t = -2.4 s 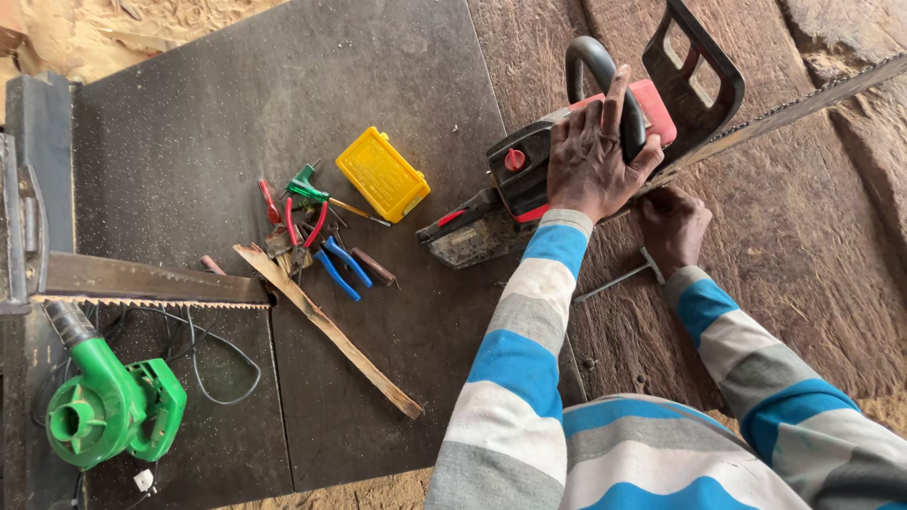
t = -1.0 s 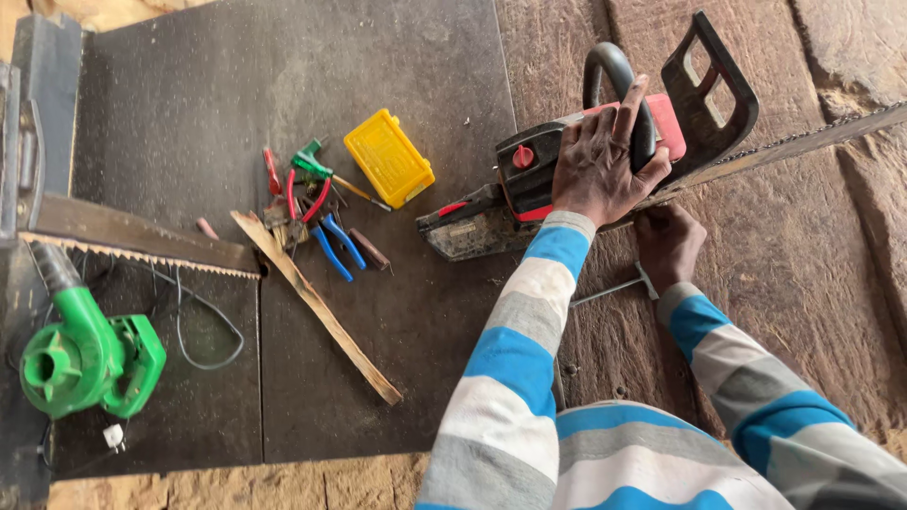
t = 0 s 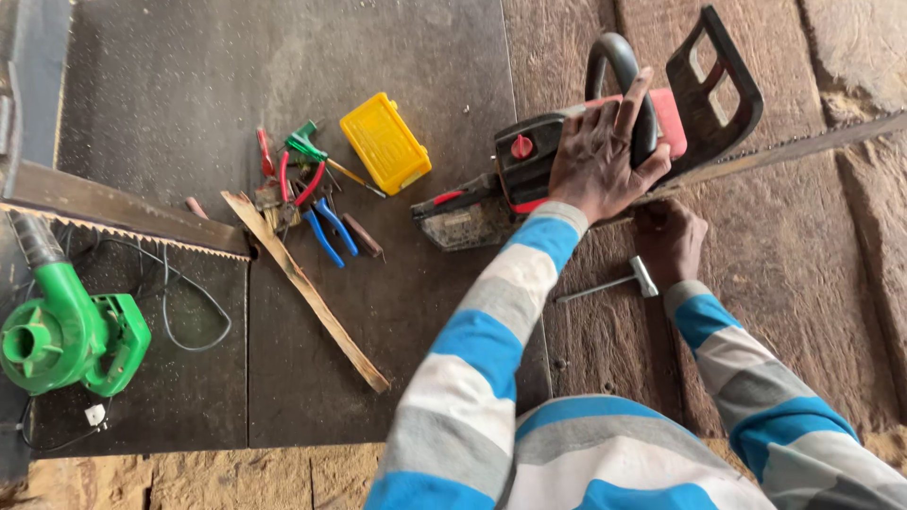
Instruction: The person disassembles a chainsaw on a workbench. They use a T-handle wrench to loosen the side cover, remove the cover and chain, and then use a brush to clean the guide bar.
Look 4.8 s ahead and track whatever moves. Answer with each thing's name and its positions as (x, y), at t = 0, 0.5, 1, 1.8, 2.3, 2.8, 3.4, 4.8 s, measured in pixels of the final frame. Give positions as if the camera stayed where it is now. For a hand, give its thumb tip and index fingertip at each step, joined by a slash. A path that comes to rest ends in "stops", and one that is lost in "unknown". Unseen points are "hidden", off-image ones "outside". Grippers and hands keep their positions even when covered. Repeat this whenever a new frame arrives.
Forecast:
left hand: (666, 152)/(640, 73) (665, 154)/(642, 72) (665, 153)/(641, 71) (645, 193)/(605, 92) (646, 195)/(603, 109) (650, 201)/(608, 115) stops
right hand: (644, 215)/(648, 213) (642, 215)/(644, 210) (645, 210)/(637, 214) (640, 208)/(634, 206) (635, 216)/(639, 205) (648, 212)/(655, 209) (646, 210)/(646, 211) (654, 233)/(653, 208)

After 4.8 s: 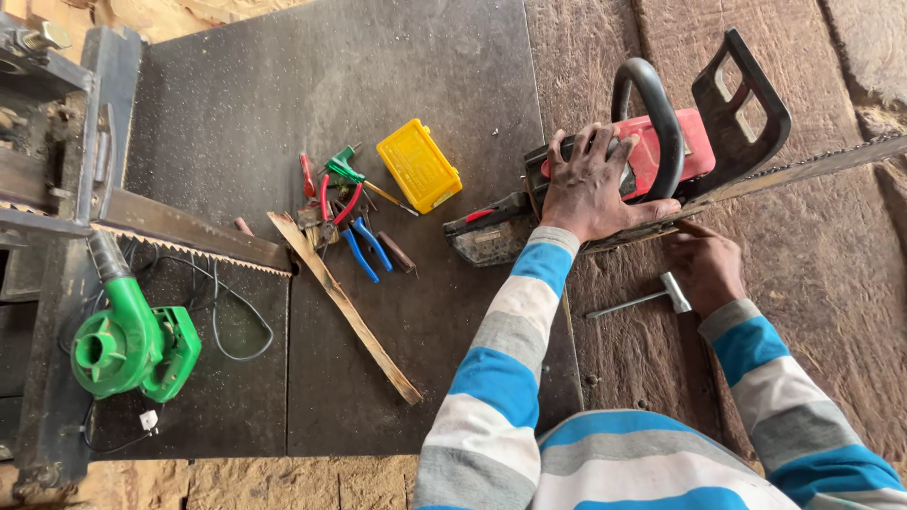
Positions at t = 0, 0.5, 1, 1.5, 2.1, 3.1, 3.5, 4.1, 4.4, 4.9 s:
starter cord with black handle: hidden hidden hidden hidden (535, 352) hidden hidden (588, 304) (563, 339) (596, 294)
left hand: (673, 219)/(628, 136) (676, 219)/(629, 137) (589, 237)/(568, 206) (582, 252)/(582, 239) (562, 254)/(563, 253) (585, 227)/(583, 239) (581, 234)/(581, 239) (595, 238)/(597, 239) (595, 242)/(593, 243) (537, 226)/(540, 243)
right hand: (677, 247)/(676, 222) (675, 243)/(673, 221) (634, 256)/(625, 248) (590, 255)/(582, 253) (655, 237)/(646, 241) (596, 246)/(596, 242) (607, 243)/(608, 243) (626, 255)/(615, 264) (618, 255)/(599, 263) (717, 243)/(712, 264)

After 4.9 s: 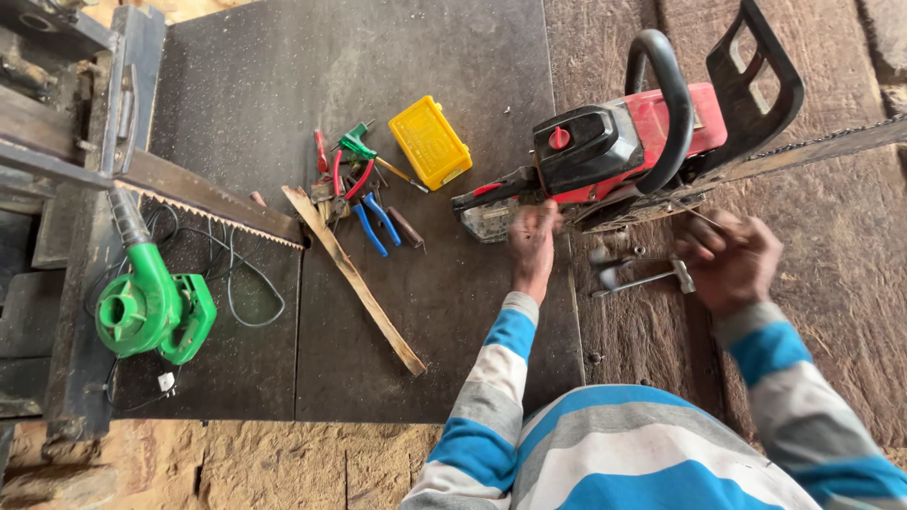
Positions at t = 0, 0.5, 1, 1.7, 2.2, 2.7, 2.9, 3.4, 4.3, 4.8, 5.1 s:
black side cover with hand guard: (713, 159) (713, 159) (713, 159) (713, 159) (713, 159) (713, 159) (713, 159) (713, 159) (713, 159) (702, 175) (708, 182)
starter cord with black handle: (607, 269) (619, 383) (572, 316) (467, 286) (461, 270) (371, 281) (354, 284) (305, 295) stops
left hand: (549, 204)/(553, 222) (616, 237)/(635, 242) (385, 272)/(406, 258) (469, 302)/(451, 263) (452, 291)/(430, 251) (380, 287)/(372, 277) (368, 287)/(363, 279) (486, 274)/(442, 233) (585, 233)/(580, 233) (604, 226)/(603, 217) (614, 224)/(617, 219)
right hand: (733, 221)/(728, 243) (595, 359)/(595, 366) (598, 285)/(591, 293) (533, 253)/(528, 259) (535, 274)/(530, 260) (519, 241)/(539, 234) (405, 255)/(423, 246) (478, 208)/(452, 229) (719, 205)/(732, 186) (726, 136)/(733, 157) (739, 138)/(745, 161)

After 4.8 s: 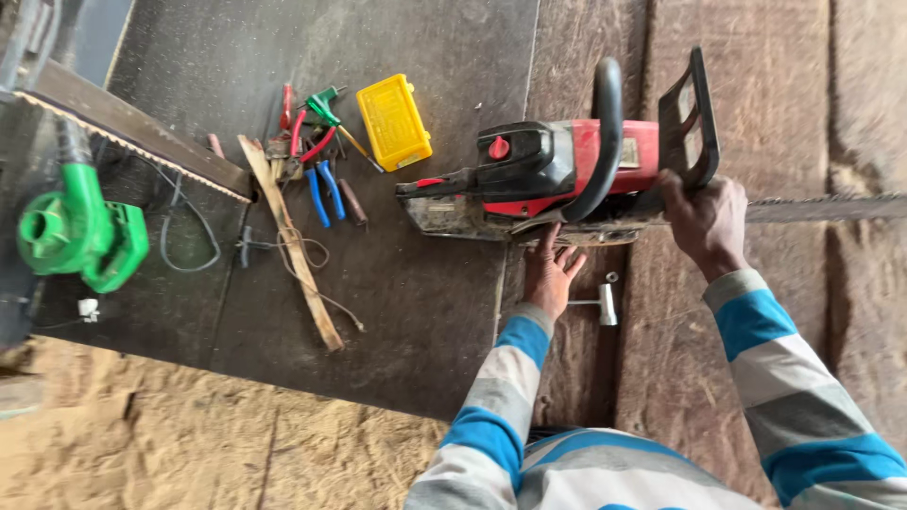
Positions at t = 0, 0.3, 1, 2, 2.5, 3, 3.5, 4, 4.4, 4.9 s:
black side cover with hand guard: (646, 210) (654, 215) (645, 238) (607, 336) (516, 349) (463, 334) (484, 326) (498, 326) (494, 322) (492, 319)
thin curved twig: hidden hidden hidden hidden hidden (550, 251) (602, 321) (677, 372) (755, 426) (755, 426)
left hand: (549, 239)/(554, 231) (557, 239)/(562, 235) (549, 235)/(562, 240) (500, 282)/(514, 277) (446, 276)/(462, 277) (398, 269)/(412, 272) (414, 267)/(427, 271) (425, 267)/(435, 271) (418, 267)/(429, 270) (417, 269)/(430, 273)
right hand: (662, 176)/(669, 198) (674, 180)/(679, 204) (676, 218)/(677, 235) (650, 379)/(662, 355) (628, 347)/(636, 336) (560, 243)/(561, 245) (636, 339)/(630, 332) (651, 315)/(661, 300) (606, 292)/(615, 280) (562, 260)/(571, 249)

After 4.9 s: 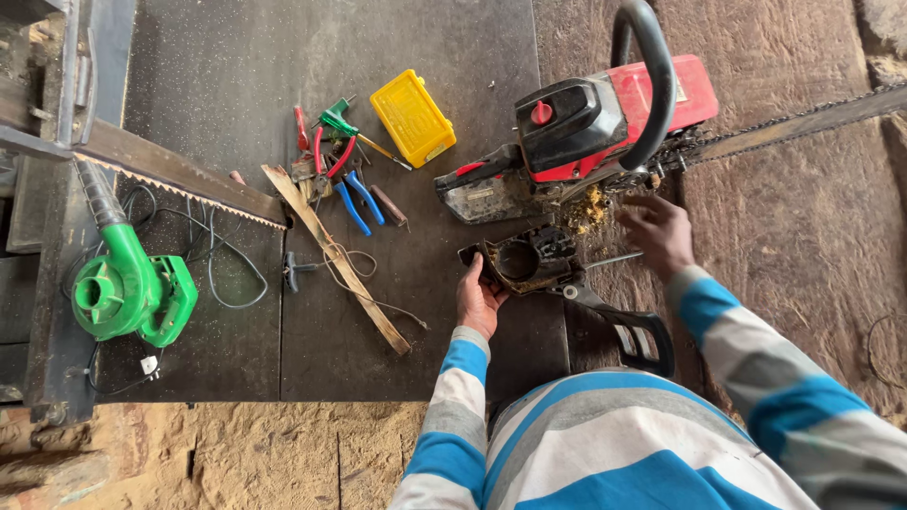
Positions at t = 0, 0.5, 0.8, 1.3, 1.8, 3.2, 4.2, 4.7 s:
saw chain: (805, 113) (805, 113) (805, 113) (805, 113) (805, 113) (805, 113) (805, 113) (787, 146)
small metal nut: (672, 224) (670, 224) (670, 225) (573, 202) (463, 176) hidden hidden hidden
left hand: (477, 255)/(488, 257) (482, 260)/(490, 261) (473, 259)/(480, 262) (463, 251)/(465, 250) (456, 189)/(464, 181) (443, 195)/(454, 201) (632, 219)/(617, 217) (627, 178)/(614, 197)
right hand: (630, 214)/(634, 203) (618, 212)/(630, 201) (657, 227)/(664, 214) (658, 228)/(661, 212) (458, 183)/(455, 161) (430, 201)/(430, 170) (800, 151)/(811, 103) (871, 132)/(876, 124)

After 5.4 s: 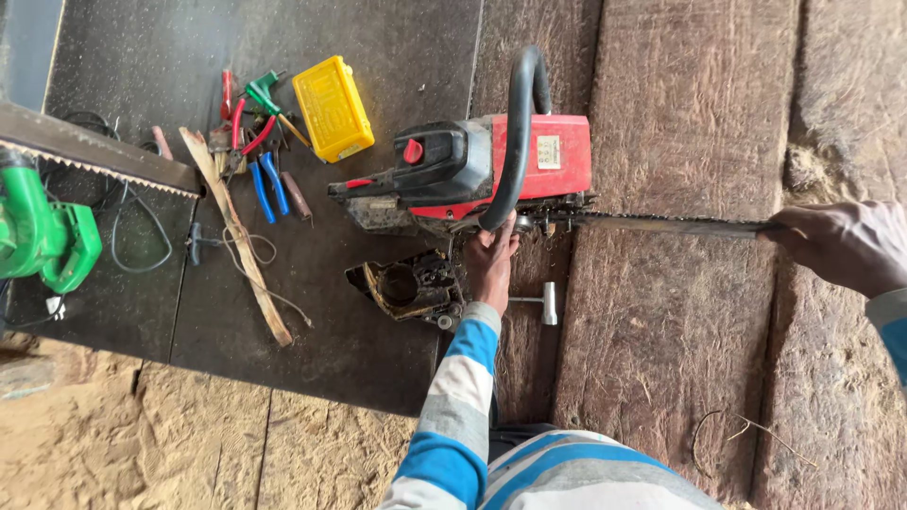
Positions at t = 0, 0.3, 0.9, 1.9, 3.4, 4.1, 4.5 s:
red and black chainsaw: (475, 170) (471, 179) (463, 178) (559, 169) (799, 234) stops
saw chain: (694, 220) (696, 218) (724, 211) (777, 261) outside outside outside
left hand: (511, 219)/(514, 227) (509, 219)/(511, 224) (587, 253)/(573, 239) (646, 133)/(627, 164) outside outside outside
right hand: (769, 230)/(772, 232) (756, 225)/(759, 218) (867, 236)/(880, 207) (868, 291)/(882, 291) outside outside outside

